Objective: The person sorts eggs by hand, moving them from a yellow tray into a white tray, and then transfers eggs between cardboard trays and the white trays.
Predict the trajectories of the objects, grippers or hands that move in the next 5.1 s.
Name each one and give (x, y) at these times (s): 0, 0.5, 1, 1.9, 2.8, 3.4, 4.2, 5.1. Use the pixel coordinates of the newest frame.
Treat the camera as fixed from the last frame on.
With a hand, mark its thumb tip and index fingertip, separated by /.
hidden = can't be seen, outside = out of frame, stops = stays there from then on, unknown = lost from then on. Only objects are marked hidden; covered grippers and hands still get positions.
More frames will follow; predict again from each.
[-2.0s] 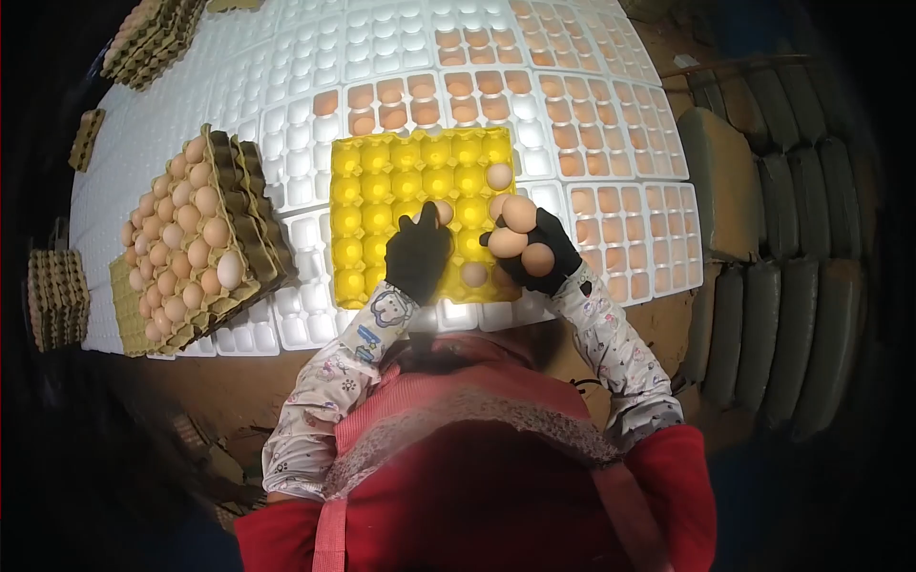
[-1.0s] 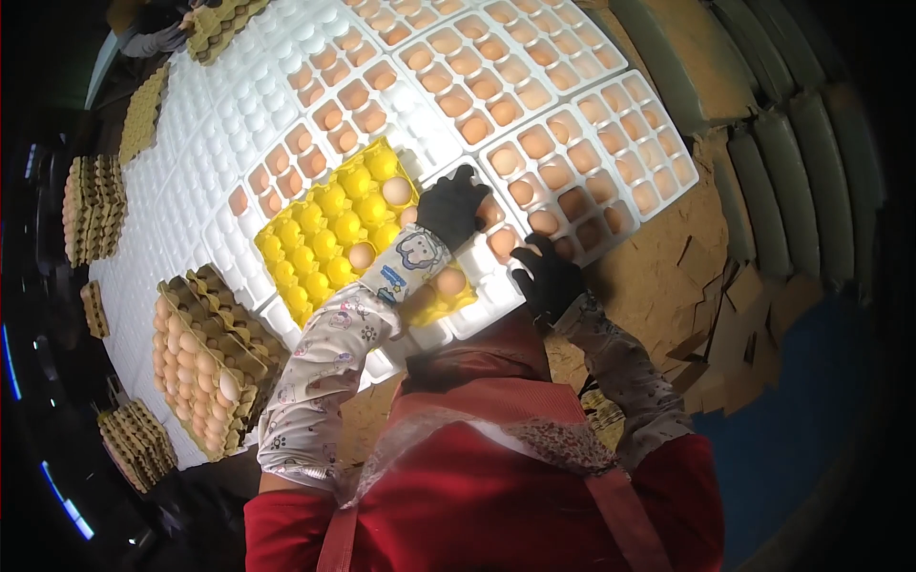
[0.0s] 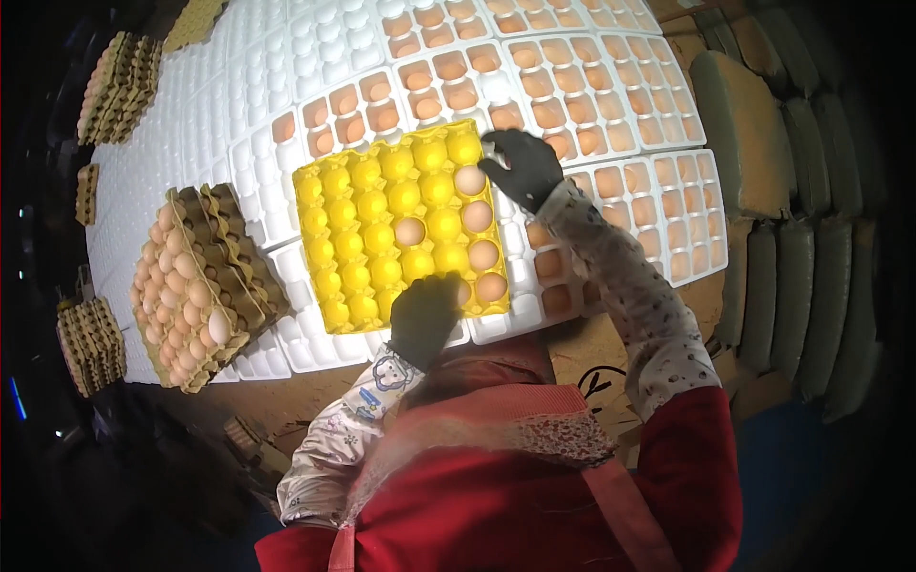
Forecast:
yellow egg tray: (399, 229) (399, 229) (399, 229) (399, 229) (399, 229) (406, 227) (141, 340) (150, 348)
handful of brown eggs: (461, 292) (480, 287) (487, 288) (385, 224) (345, 59) (305, 78) hidden hidden
handful of brown eggs: (477, 216) (512, 206) (503, 249) (494, 148) (387, 26) (357, 41) hidden hidden
handful of brown eggs: hidden hidden hidden hidden hidden hidden (154, 291) (137, 275)
left hand: (459, 312)/(456, 281) (482, 290)/(474, 292) (487, 295)/(486, 262) (389, 220)/(403, 202) (351, 74)/(347, 44) (310, 220)/(288, 210) (123, 408)/(115, 402) (204, 381)/(187, 366)
right hand: (483, 168)/(484, 139) (508, 226)/(501, 200) (508, 258)/(507, 232) (485, 137)/(478, 134) (387, 50)/(381, 36) (517, 153)/(517, 144) (219, 296)/(230, 254) (144, 273)/(143, 260)

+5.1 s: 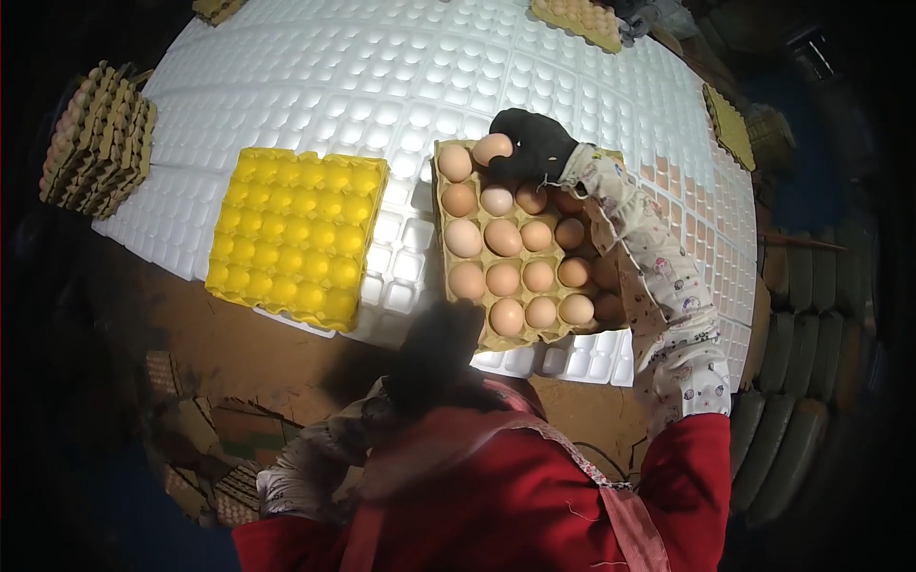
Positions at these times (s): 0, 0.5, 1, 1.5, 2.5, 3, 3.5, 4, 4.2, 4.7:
handful of brown eggs: (467, 283) (469, 281) (473, 274) (464, 233) (467, 218) (424, 252) (427, 266) (450, 277) (456, 281) (430, 302)
handful of brown eggs: (494, 150) (500, 195) (549, 206) (507, 227) (510, 228) (487, 227) (555, 267) (603, 292) (591, 277) (526, 260)
left hand: (474, 346)/(478, 316) (468, 303)/(468, 270) (472, 288)/(474, 256) (460, 259)/(470, 216) (476, 249)/(482, 211) (409, 237)/(435, 232) (413, 253)/(447, 242) (439, 263)/(473, 247) (443, 270)/(480, 251) (409, 291)/(446, 279)
right hand: (500, 159)/(496, 143) (527, 207)/(520, 189) (543, 224)/(530, 195) (518, 246)/(517, 228) (520, 237)/(518, 225) (507, 264)/(510, 203) (522, 293)/(530, 253) (554, 313)/(586, 278) (553, 303)/(569, 268) (523, 287)/(523, 280)

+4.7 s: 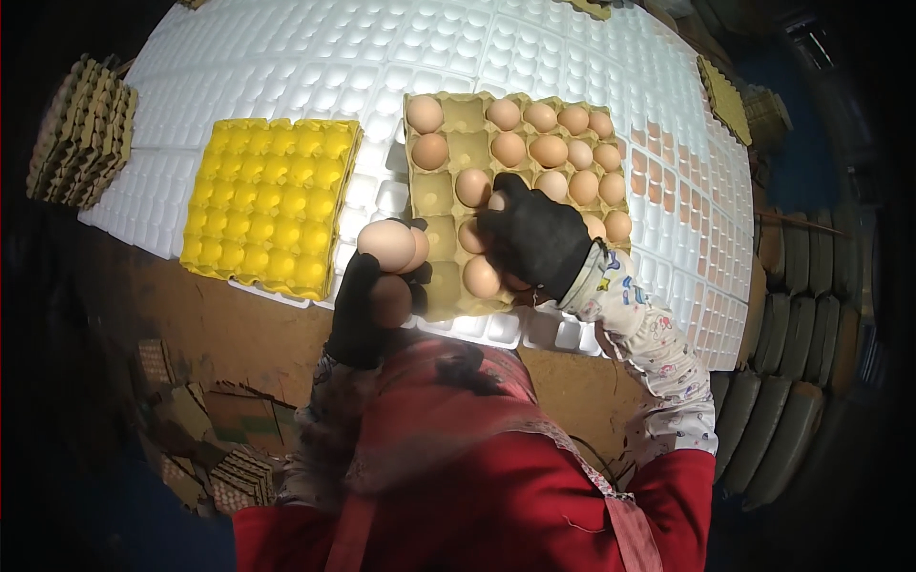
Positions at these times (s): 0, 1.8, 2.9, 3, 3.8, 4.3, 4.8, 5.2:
handful of brown eggs: (391, 265) (652, 356) hidden hidden hidden hidden hidden hidden
handful of brown eggs: (495, 214) (667, 355) hidden hidden hidden hidden hidden hidden
handful of brown eggs: hidden hidden (552, 267) (537, 276) (511, 234) (517, 221) (632, 276) (660, 305)
handful of brown eggs: hidden hidden (575, 247) (575, 247) (552, 259) (549, 222) (682, 279) (684, 319)
left hand: (364, 251)/(409, 239) (655, 366)/(651, 353) (580, 306)/(586, 289) (536, 302)/(538, 276) (500, 278)/(511, 257) (513, 245)/(522, 207) (625, 263)/(635, 247) (656, 306)/(655, 294)
right hand: (494, 245)/(493, 237) (673, 354)/(664, 341) (653, 290)/(657, 274) (635, 288)/(640, 270) (547, 292)/(554, 263) (554, 229)/(559, 203) (677, 279)/(660, 259) (684, 317)/(678, 302)

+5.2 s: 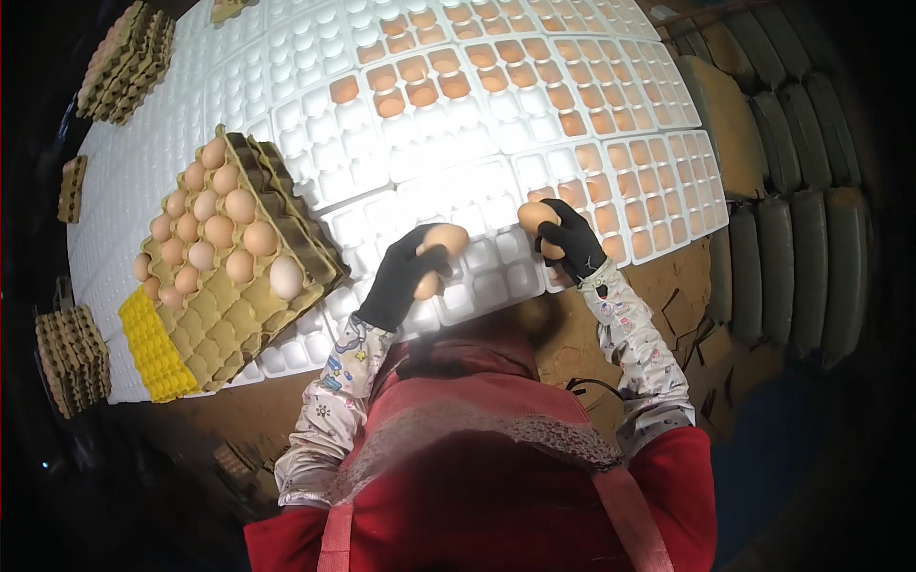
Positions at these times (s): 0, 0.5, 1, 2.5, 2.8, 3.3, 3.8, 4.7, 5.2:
handful of brown eggs: (437, 255) (467, 199) hidden hidden hidden hidden hidden (432, 222) (432, 222)
handful of brown eggs: (542, 229) (493, 196) hidden hidden hidden hidden hidden (467, 210) (467, 210)
handful of brown eggs: hidden hidden (224, 243) (211, 231) (198, 204) (193, 256) (359, 277) (404, 118) hidden
handful of brown eggs: hidden hidden (269, 235) (237, 195) (226, 180) (247, 180) (428, 168) (474, 144) hidden
left hand: (441, 254)/(447, 233) (462, 231)/(473, 194) (367, 286)/(360, 265) (206, 227)/(203, 209) (231, 227)/(220, 213) (159, 276)/(181, 234) (359, 273)/(371, 253) (417, 119)/(404, 106) (309, 364)/(303, 348)
right hand: (542, 226)/(532, 207) (502, 214)/(491, 200) (431, 262)/(423, 237) (246, 195)/(238, 171) (259, 210)/(247, 185) (262, 213)/(249, 185) (408, 197)/(392, 177) (465, 146)/(473, 136) (228, 318)/(219, 296)

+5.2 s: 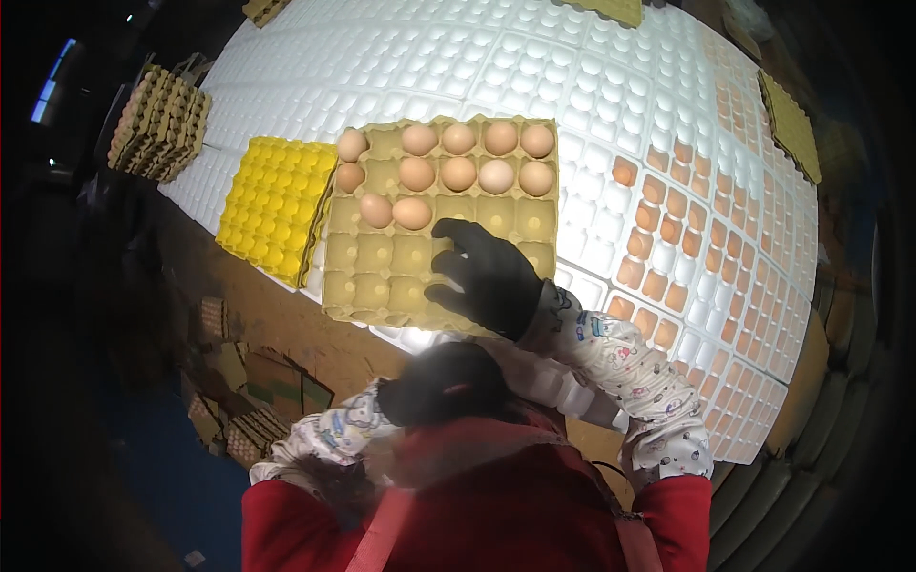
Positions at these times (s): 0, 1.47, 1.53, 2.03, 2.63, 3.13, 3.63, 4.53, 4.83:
handful of brown eggs: (415, 174) (343, 113) (343, 103) (411, 135) (580, 406) (570, 384) hidden hidden hidden
handful of brown eggs: (477, 164) (499, 168) (500, 170) (515, 166) (638, 420) (611, 385) hidden hidden hidden
handful of brown eggs: hidden hidden hidden hidden (353, 166) (353, 166) (353, 166) (310, 149) (347, 154)
handful of brown eggs: hidden hidden hidden hidden (529, 156) (529, 156) (529, 156) (515, 135) (540, 122)
left hand: (485, 389)/(490, 372) (357, 143)/(366, 112) (366, 124)/(372, 99) (416, 160)/(408, 141) (568, 418)/(589, 397) (548, 389)/(565, 376) (378, 232)/(374, 202) (330, 149)/(330, 139) (360, 175)/(361, 138)
right hand: (438, 295)/(447, 270) (515, 195)/(513, 163) (510, 184)/(514, 154) (510, 166)/(504, 150) (634, 424)/(646, 400) (605, 405)/(610, 389) (552, 217)/(558, 188) (543, 152)/(548, 139) (562, 125)/(558, 99)

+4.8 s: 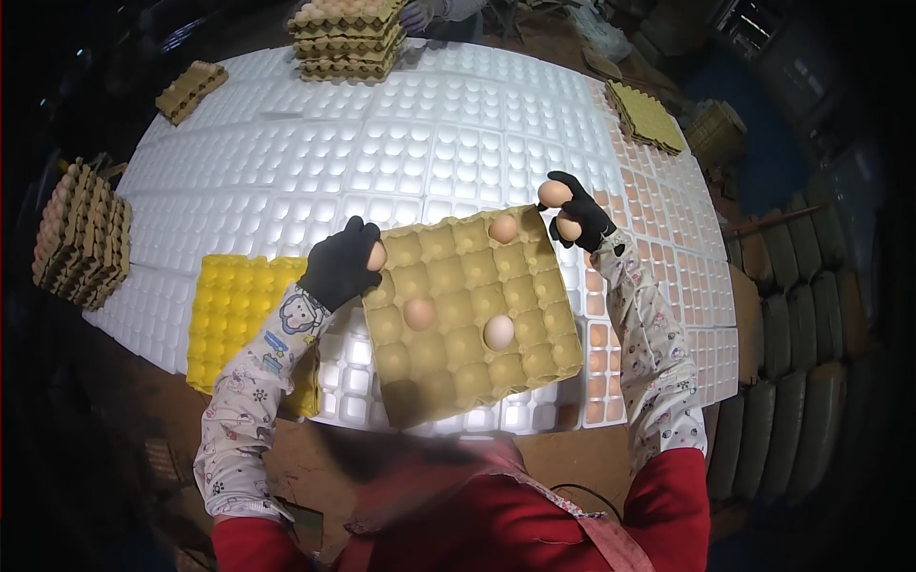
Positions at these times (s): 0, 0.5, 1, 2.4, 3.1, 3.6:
cardboard egg tray: (467, 310) (467, 310) (467, 310) (484, 295) (246, 158) (252, 183)
handful of brown eggs: (372, 256) (383, 232) (640, 284) hidden hidden hidden
handful of brown eggs: (560, 209) (536, 216) (671, 330) hidden hidden hidden
left hand: (381, 277)/(377, 238) (386, 233)/(395, 213) (641, 288)/(639, 276) (366, 356)/(366, 357) (245, 179)/(253, 173) (381, 362)/(386, 342)
right hand: (564, 207)/(551, 185) (526, 227)/(525, 209) (666, 327)/(650, 324) (564, 325)/(560, 294) (515, 343)/(516, 320) (462, 364)/(467, 358)

